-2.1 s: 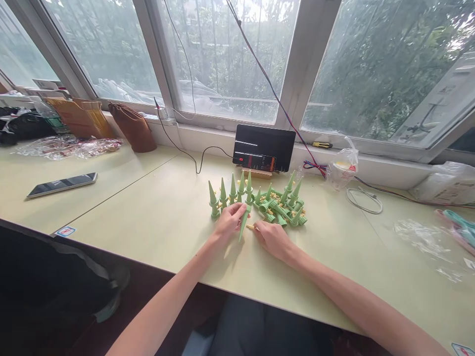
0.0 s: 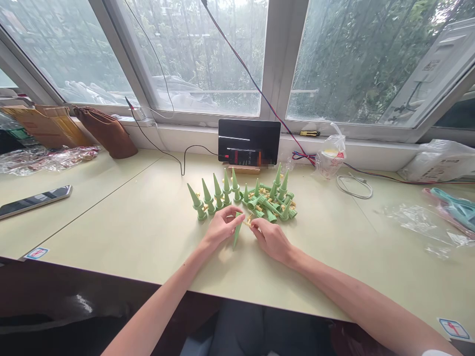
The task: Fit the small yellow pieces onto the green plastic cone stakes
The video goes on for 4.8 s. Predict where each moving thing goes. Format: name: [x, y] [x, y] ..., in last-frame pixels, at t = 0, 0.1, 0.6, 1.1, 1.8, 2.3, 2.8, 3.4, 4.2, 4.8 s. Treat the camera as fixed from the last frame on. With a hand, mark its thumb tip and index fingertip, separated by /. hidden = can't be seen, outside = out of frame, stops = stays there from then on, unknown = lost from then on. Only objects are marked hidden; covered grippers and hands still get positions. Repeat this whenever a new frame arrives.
green plastic cone stake: [237, 230] [238, 230] [238, 232] [237, 233] [242, 229] [245, 231] [246, 230] [244, 228] [247, 234] [244, 229]
left hand: [246, 215]/[244, 215] [246, 215]/[243, 215] [247, 217]/[244, 217] [247, 218]/[244, 219] [245, 218]/[247, 212] [247, 221]/[248, 215] [247, 222]/[249, 215] [245, 217]/[244, 214] [250, 224]/[251, 218] [247, 217]/[247, 216]
right hand: [254, 227]/[251, 229] [254, 227]/[251, 229] [255, 226]/[252, 231] [254, 226]/[251, 232] [255, 223]/[251, 225] [256, 223]/[258, 234] [256, 222]/[257, 233] [253, 226]/[252, 221] [256, 222]/[259, 233] [254, 224]/[252, 216]

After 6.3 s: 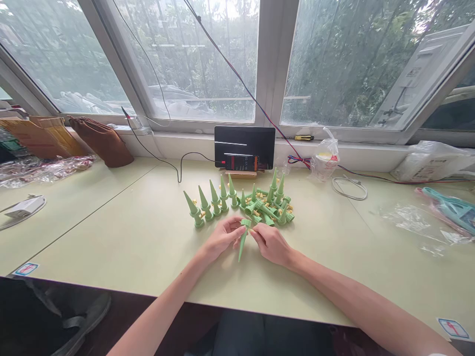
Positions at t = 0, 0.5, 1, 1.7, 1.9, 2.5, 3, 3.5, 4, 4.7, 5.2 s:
right hand: [253, 232]/[254, 241] [254, 230]/[255, 241] [249, 233]/[250, 231] [257, 229]/[255, 238] [257, 227]/[261, 240] [252, 229]/[251, 228] [252, 229]/[249, 227] [253, 232]/[251, 237] [254, 231]/[255, 241] [249, 233]/[249, 228] [252, 233]/[251, 234]

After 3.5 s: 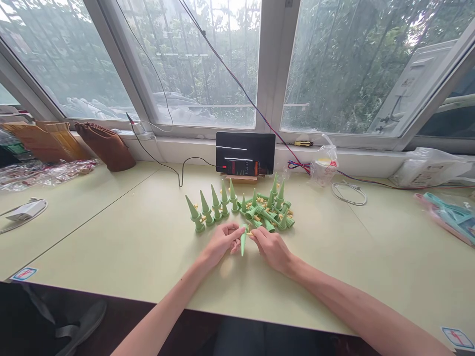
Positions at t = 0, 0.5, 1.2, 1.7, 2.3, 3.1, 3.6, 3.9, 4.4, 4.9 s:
left hand: [246, 229]/[245, 235] [249, 234]/[249, 229] [245, 227]/[248, 229] [245, 227]/[249, 232] [251, 236]/[252, 231] [244, 226]/[245, 230] [247, 229]/[245, 235] [249, 231]/[246, 238] [251, 232]/[248, 237] [250, 233]/[253, 226]
right hand: [253, 237]/[251, 241] [255, 235]/[256, 246] [250, 238]/[250, 233] [252, 238]/[251, 238] [256, 233]/[261, 246] [251, 236]/[248, 230] [254, 234]/[250, 233] [253, 236]/[254, 243] [259, 237]/[255, 244] [254, 238]/[255, 247]

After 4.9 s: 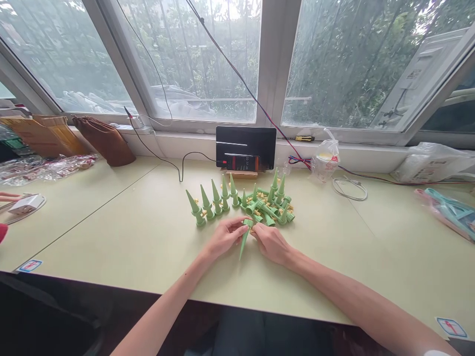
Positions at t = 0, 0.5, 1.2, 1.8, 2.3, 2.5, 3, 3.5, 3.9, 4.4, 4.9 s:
left hand: [250, 227]/[253, 221] [250, 226]/[255, 219] [250, 224]/[253, 216] [251, 226]/[254, 221] [249, 223]/[252, 222] [248, 223]/[251, 221] [251, 226]/[253, 220] [252, 226]/[254, 220] [252, 226]/[255, 222] [253, 225]/[254, 223] [245, 221]/[243, 218]
right hand: [254, 233]/[255, 241] [251, 232]/[256, 242] [251, 226]/[254, 238] [251, 233]/[256, 239] [253, 231]/[253, 239] [251, 231]/[252, 238] [251, 229]/[258, 240] [254, 225]/[259, 237] [253, 227]/[258, 239] [252, 227]/[255, 238] [257, 223]/[257, 231]

